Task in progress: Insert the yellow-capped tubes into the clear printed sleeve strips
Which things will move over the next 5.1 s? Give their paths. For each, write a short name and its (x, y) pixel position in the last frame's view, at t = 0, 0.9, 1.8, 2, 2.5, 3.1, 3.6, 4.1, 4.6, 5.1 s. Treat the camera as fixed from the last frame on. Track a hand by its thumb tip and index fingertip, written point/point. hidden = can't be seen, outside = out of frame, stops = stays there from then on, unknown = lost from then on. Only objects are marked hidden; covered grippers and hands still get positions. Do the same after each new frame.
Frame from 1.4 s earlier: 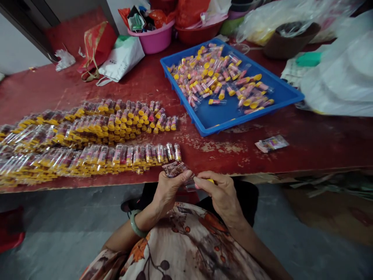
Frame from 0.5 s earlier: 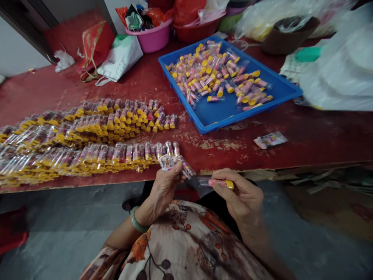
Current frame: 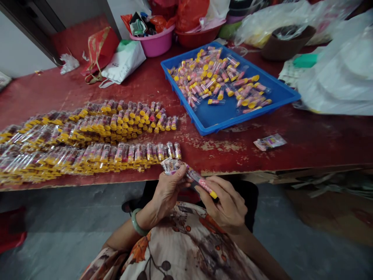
bunch of clear printed sleeves: (173, 166) (180, 171) (181, 170) (181, 170) (179, 169) (177, 172) (166, 175) (161, 167) (172, 160) (172, 163)
yellow-capped pink tube: (205, 187) (196, 178) (197, 176) (196, 176) (195, 175) (192, 176) (181, 151) stops
yellow-capped pink tube: (216, 102) (216, 102) (216, 102) (216, 102) (216, 102) (216, 102) (216, 102) (215, 101) (199, 184) (210, 174)
left hand: (186, 166)/(185, 169) (199, 183)/(196, 178) (197, 180)/(198, 183) (197, 180)/(197, 182) (196, 179)/(196, 182) (193, 179)/(193, 185) (172, 174)/(177, 176) (171, 168)/(171, 166) (185, 162)/(182, 161) (187, 162)/(183, 161)
right hand: (201, 189)/(204, 184) (202, 187)/(207, 171) (207, 188)/(203, 180) (207, 189)/(203, 182) (209, 191)/(205, 189) (190, 169)/(192, 163) (181, 148)/(184, 146) (204, 102)/(209, 99) (188, 168)/(187, 168) (212, 173)/(209, 170)

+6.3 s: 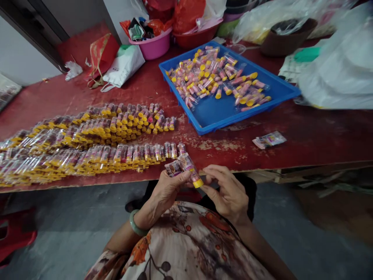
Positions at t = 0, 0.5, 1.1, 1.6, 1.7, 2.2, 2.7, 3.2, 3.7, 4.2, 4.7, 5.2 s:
bunch of clear printed sleeves: (174, 167) (179, 173) (178, 173) (170, 176) (164, 172) (154, 171) (164, 167) (177, 155) (184, 154) (184, 154) (182, 157) (181, 157)
yellow-capped pink tube: (193, 173) (195, 173) (193, 171) (183, 171) (180, 166) (182, 149) stops
yellow-capped pink tube: hidden hidden hidden hidden hidden hidden (235, 98) (216, 145) (207, 157) (217, 172) (214, 173) (208, 175)
left hand: (191, 172)/(191, 169) (197, 180)/(197, 178) (196, 179)/(195, 177) (186, 181)/(185, 182) (176, 173)/(177, 174) (160, 166)/(164, 169) (170, 164)/(174, 165) (187, 155)/(185, 152) (196, 155)/(193, 155) (194, 156)/(188, 152) (194, 156)/(188, 158) (192, 156)/(187, 156)
right hand: (206, 186)/(206, 172) (205, 184)/(202, 178) (203, 185)/(199, 179) (181, 174)/(183, 162) (174, 162)/(177, 154) (190, 117)/(192, 119) (236, 107)/(232, 100) (204, 148)/(207, 144) (197, 161)/(200, 158) (222, 173)/(221, 169) (216, 178)/(222, 170) (207, 181)/(216, 174)

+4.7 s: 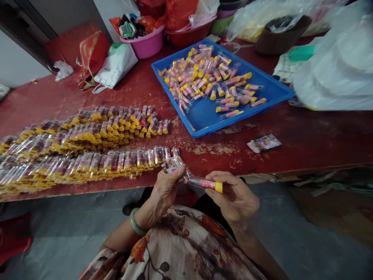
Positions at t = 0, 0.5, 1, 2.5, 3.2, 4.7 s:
bunch of clear printed sleeves: (174, 166) (173, 165) (173, 166) (175, 173) (167, 174) (142, 169)
yellow-capped pink tube: (206, 184) (200, 185) (196, 182) (190, 173) (181, 173) (176, 155)
left hand: (186, 166)/(181, 166) (184, 165)/(179, 164) (185, 168)/(182, 167) (190, 180)/(189, 176) (180, 178)/(182, 179) (147, 168)/(154, 169)
right hand: (208, 189)/(215, 181) (200, 191)/(208, 185) (194, 190)/(202, 186) (197, 188)/(192, 185) (187, 187)/(184, 182) unknown

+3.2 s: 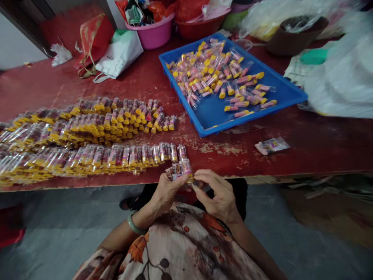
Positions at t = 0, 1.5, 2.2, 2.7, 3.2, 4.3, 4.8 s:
bunch of clear printed sleeves: (175, 171) (149, 164) (172, 166) (184, 165) (190, 165) (190, 173) (185, 174)
yellow-capped pink tube: (187, 170) (182, 152) stops
yellow-capped pink tube: hidden hidden (192, 177) (211, 176) (223, 231) (225, 200) (216, 197)
left hand: (190, 176)/(190, 177) (155, 164)/(162, 166) (182, 169)/(183, 166) (190, 166)/(187, 170) (195, 166)/(192, 167) (198, 171)/(197, 172) (197, 173)/(197, 174)

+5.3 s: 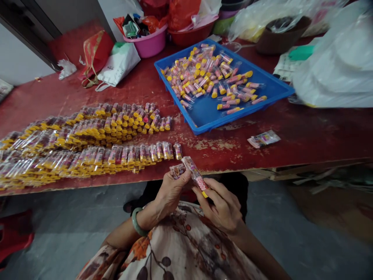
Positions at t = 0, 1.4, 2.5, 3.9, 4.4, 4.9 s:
bunch of clear printed sleeves: (178, 170) (185, 177) (185, 180) (173, 182) (158, 175) (156, 175)
yellow-capped pink tube: (198, 180) (199, 176) (200, 177) (189, 188) (185, 168) (182, 152)
left hand: (192, 172)/(192, 173) (202, 183)/(204, 183) (202, 186)/(207, 184) (187, 186)/(188, 195) (165, 171)/(169, 174) (161, 173)/(168, 173)
right hand: (197, 190)/(202, 188) (209, 191)/(207, 188) (207, 190)/(207, 187) (197, 181)/(184, 177) (169, 151)/(175, 140) (214, 103)/(218, 98)

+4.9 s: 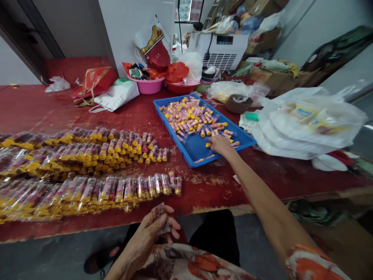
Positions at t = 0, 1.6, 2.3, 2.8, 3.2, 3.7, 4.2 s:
bunch of clear printed sleeves: (161, 217) (134, 231) (136, 223) (141, 217) (153, 223) (157, 225) (158, 223)
yellow-capped pink tube: (211, 145) (169, 233) (160, 244) (152, 231) (158, 230) (161, 232) (162, 230)
left hand: (168, 214)/(173, 214) (131, 227)/(132, 231) (136, 221)/(142, 221) (151, 233)/(153, 222) (165, 246)/(165, 229) (167, 250)/(168, 232) (167, 248)/(168, 232)
right hand: (206, 143)/(209, 140) (175, 232)/(170, 225) (166, 249)/(164, 247) (166, 241)/(157, 228) (172, 238)/(164, 238) (174, 241)/(168, 244) (174, 241)/(167, 243)

